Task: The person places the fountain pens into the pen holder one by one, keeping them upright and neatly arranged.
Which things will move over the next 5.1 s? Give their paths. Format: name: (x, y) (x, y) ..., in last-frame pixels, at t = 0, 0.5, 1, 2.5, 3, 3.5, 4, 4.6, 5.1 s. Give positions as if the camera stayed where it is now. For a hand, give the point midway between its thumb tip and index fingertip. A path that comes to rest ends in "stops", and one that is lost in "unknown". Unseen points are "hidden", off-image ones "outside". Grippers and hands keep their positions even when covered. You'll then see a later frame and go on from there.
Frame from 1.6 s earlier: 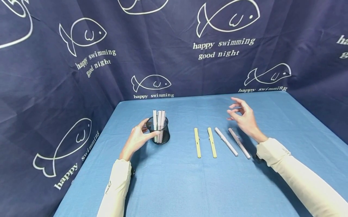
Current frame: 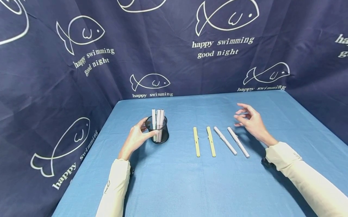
right hand: (239, 110) (239, 113) (240, 116) (240, 124) (239, 126) (238, 127) (236, 129) stops

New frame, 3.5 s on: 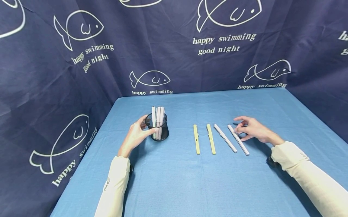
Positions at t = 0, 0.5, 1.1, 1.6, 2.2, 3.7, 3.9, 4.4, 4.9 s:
pale pink fountain pen: (238, 139) (238, 139) (237, 140) (238, 140) (239, 138) (238, 126) (237, 125) (236, 122) (234, 121)
right hand: (238, 125) (237, 128) (236, 130) (237, 130) (238, 128) (241, 114) (240, 113) (239, 111) (238, 109)

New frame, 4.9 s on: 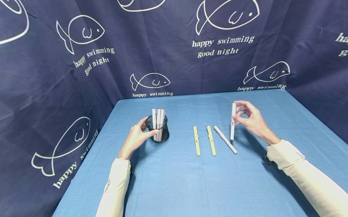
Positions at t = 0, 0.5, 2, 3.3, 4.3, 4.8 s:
pale pink fountain pen: (233, 122) (231, 120) (221, 118) (209, 116) (202, 116) (196, 116)
right hand: (238, 110) (236, 109) (226, 107) (214, 106) (206, 105) (200, 104)

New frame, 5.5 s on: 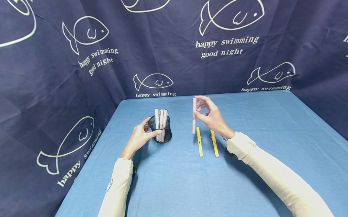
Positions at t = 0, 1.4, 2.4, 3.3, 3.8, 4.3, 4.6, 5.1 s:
pale pink fountain pen: (194, 116) (183, 115) (177, 114) (175, 111) (173, 110) (171, 110) (170, 109) (168, 108)
right hand: (198, 105) (186, 104) (181, 104) (178, 100) (177, 99) (175, 98) (173, 97) (172, 96)

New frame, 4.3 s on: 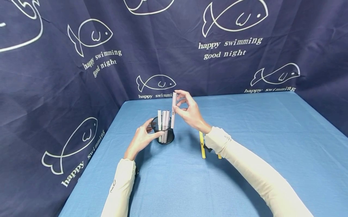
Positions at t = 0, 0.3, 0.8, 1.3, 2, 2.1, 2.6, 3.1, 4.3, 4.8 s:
pale pink fountain pen: (173, 111) (172, 110) (171, 109) (170, 110) (169, 112) (169, 113) (167, 129) stops
right hand: (177, 99) (176, 98) (175, 97) (174, 98) (173, 100) (173, 100) (175, 101) (177, 101) (188, 103) (191, 104)

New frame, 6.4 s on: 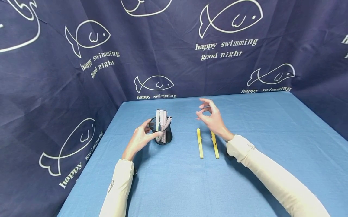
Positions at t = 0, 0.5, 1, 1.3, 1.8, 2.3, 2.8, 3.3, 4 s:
right hand: (201, 106) (204, 106) (209, 106) (213, 107) (217, 108) (221, 109) (224, 110) (227, 112) (228, 115)

